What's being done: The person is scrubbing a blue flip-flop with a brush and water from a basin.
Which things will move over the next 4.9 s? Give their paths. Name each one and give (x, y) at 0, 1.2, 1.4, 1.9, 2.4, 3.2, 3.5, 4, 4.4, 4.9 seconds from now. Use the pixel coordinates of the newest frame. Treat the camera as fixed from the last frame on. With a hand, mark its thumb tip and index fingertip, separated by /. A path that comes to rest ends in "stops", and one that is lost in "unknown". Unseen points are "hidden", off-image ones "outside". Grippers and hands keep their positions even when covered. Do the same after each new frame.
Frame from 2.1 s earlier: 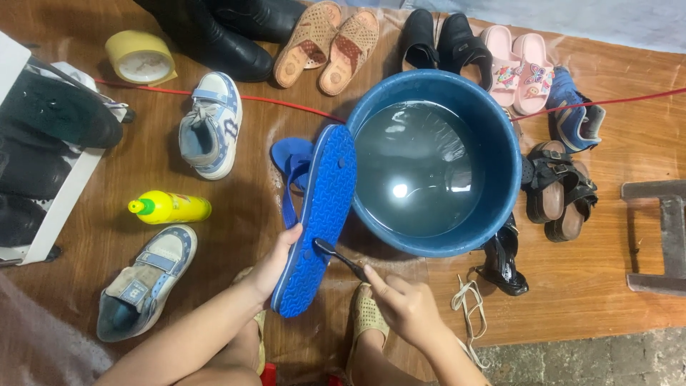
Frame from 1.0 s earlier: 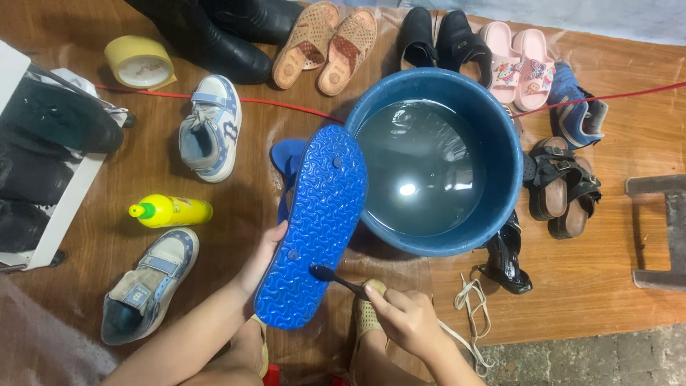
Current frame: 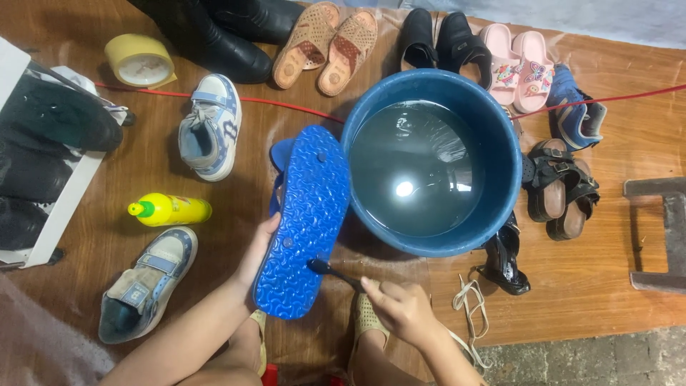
blue flip-flop: (305, 222) (310, 224) (316, 232) (324, 245) (325, 253) (323, 248) (320, 244) (322, 243) stops
black toothbrush: (343, 277) (354, 279) (371, 257) (369, 220) (389, 208) (387, 214) (381, 225) (377, 228) (382, 222) (371, 236)
left hand: (278, 213)/(312, 208) (279, 220)/(312, 218) (285, 226)/(323, 230) (300, 229)/(321, 252) (306, 260)/(330, 256) (302, 257)/(326, 250) (301, 257)/(323, 247) (304, 258)/(323, 257) (304, 259)/(325, 254) (316, 262)/(316, 256)
right hand: (373, 296)/(363, 276) (379, 290)/(373, 275) (401, 274)/(393, 257) (391, 257)/(382, 234) (404, 250)/(403, 223) (405, 255)/(403, 227) (404, 260)/(400, 235) (399, 266)/(395, 240) (400, 262)/(398, 234) (396, 265)/(391, 244)

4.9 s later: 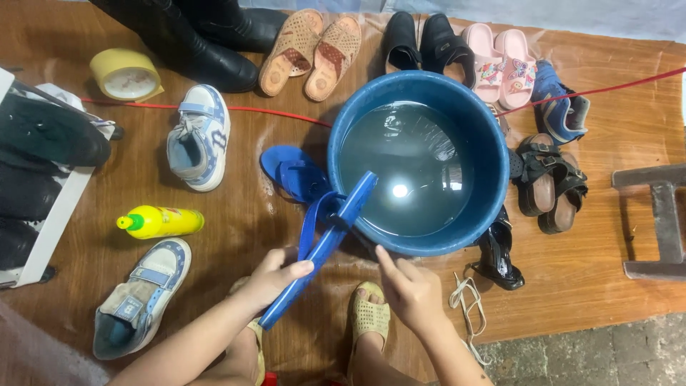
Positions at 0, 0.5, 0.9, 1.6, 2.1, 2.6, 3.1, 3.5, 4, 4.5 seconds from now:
blue flip-flop: (318, 247) (317, 245) (313, 243) (312, 243) (311, 238) (306, 235) (311, 237) (317, 232) (361, 181) (369, 185)
black toothbrush: (362, 237) (387, 211) (364, 240) (382, 208) (408, 186) (416, 201) (374, 195) (371, 207) (385, 209) (427, 171)
left hand: (309, 266)/(310, 261) (311, 271)/(309, 248) (307, 268)/(304, 246) (312, 268)/(305, 240) (309, 268)/(300, 235) (306, 262)/(294, 235) (311, 260)/(299, 234) (321, 252)/(310, 226) (366, 195)/(354, 179) (376, 194)/(366, 183)
right hand: (388, 265)/(382, 244) (408, 251)/(406, 224) (388, 274)/(383, 251) (400, 245)/(393, 219) (415, 216)/(413, 196) (428, 223)/(423, 220) (399, 233)/(390, 205) (393, 242)/(383, 218) (406, 244)/(396, 221) (438, 210)/(437, 183)

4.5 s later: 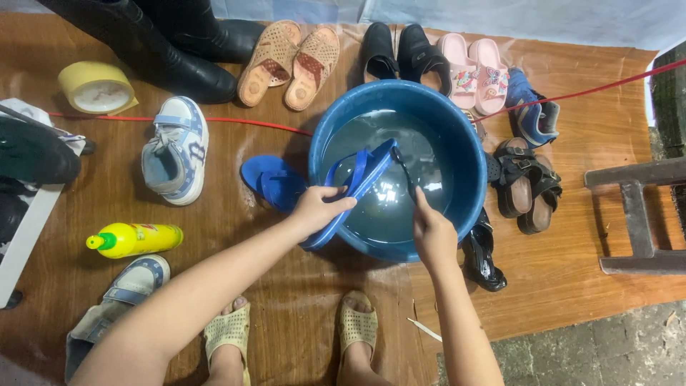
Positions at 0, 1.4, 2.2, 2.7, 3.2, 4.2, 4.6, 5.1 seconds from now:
blue flip-flop: (350, 191) (358, 197) (347, 181) (354, 179) (356, 188) (338, 180) (296, 203) (276, 233)
black toothbrush: (407, 175) (411, 177) (360, 232) (363, 239) (375, 221) (413, 221) (391, 213) (399, 217)
left hand: (358, 200)/(348, 189) (363, 208)/(351, 204) (342, 183)/(342, 197) (344, 182)/(346, 194) (348, 195)/(353, 203) (330, 181)/(335, 193) (279, 203)/(286, 215) (238, 234)/(271, 235)
right hand: (419, 213)/(417, 186) (414, 218)/(417, 192) (380, 265)/(372, 242) (387, 267)/(377, 246) (393, 254)/(387, 230) (420, 242)/(415, 225) (406, 225)/(400, 222) (410, 233)/(402, 225)

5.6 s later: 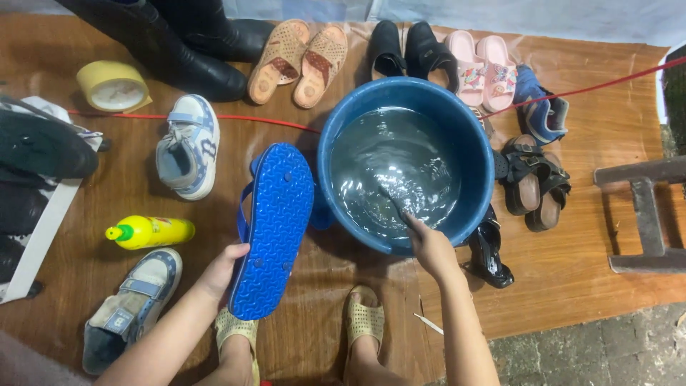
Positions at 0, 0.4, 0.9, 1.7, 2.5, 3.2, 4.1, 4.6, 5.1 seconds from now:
blue flip-flop: (272, 231) (276, 239) (290, 248) (293, 255) (292, 256) (294, 261) stops
black toothbrush: (396, 204) (356, 224) (305, 268) (313, 272) (328, 235) (338, 228) (348, 236) stops
left hand: (247, 240)/(271, 238) (246, 247)/(273, 248) (257, 255)/(288, 253) (263, 264)/(295, 258) (267, 254)/(291, 263) (268, 264)/(296, 263) (267, 267)/(300, 264) (266, 272)/(298, 264) (265, 273)/(296, 270)
right hand: (411, 233)/(406, 217) (378, 260)/(369, 235) (350, 281)/(333, 266) (355, 287)/(337, 269) (365, 260)/(346, 245) (371, 255)/(360, 235) (385, 261)/(372, 241) stops

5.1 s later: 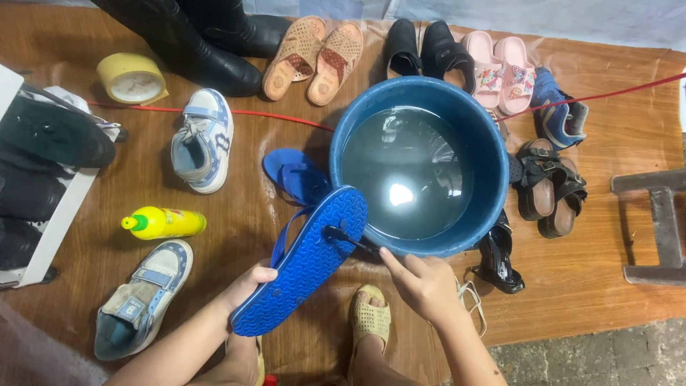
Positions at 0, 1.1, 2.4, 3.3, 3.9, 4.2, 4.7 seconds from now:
blue flip-flop: (302, 262) (305, 268) (299, 253) (289, 244) (294, 261) (280, 247) (274, 239)
black toothbrush: (357, 242) (368, 234) (370, 240) (324, 272) (355, 238) (300, 298) (319, 292)
left hand: (274, 270)/(304, 269) (272, 278)/(306, 262) (266, 269)/(303, 254) (263, 238)/(303, 230) (268, 256)/(310, 244) (254, 240)/(291, 226) (245, 237)/(277, 226)
right hand: (397, 265)/(383, 246) (395, 262)/(389, 245) (383, 274)/(383, 252) (354, 291)/(344, 275) (377, 265)/(373, 247) (337, 308)/(322, 295) (349, 301)/(337, 289)

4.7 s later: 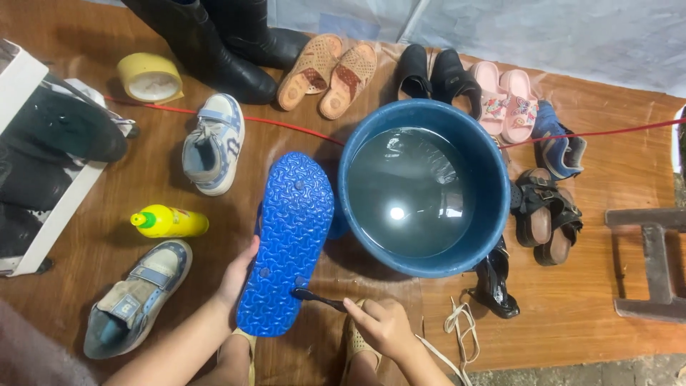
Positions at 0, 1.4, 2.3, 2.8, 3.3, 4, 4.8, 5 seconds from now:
blue flip-flop: (285, 243) (280, 231) (282, 231) (287, 230) (286, 227) (285, 225) (291, 229) (293, 232)
black toothbrush: (325, 300) (332, 298) (329, 293) (315, 312) (314, 307) (314, 311) (304, 297) (306, 278)
left hand: (258, 239)/(288, 231) (251, 234)/(276, 225) (254, 235)/(281, 224) (257, 230)/(283, 222) (257, 228)/(283, 218) (256, 227)/(282, 218) (264, 226)/(289, 220) (269, 227)/(291, 219)
right hand: (354, 311)/(344, 298) (364, 310)/(352, 295) (360, 310)/(347, 292) (349, 323)/(334, 308) (353, 320)/(337, 302) (357, 321)/(338, 304) (339, 309)/(326, 294) (338, 298)/(328, 280)

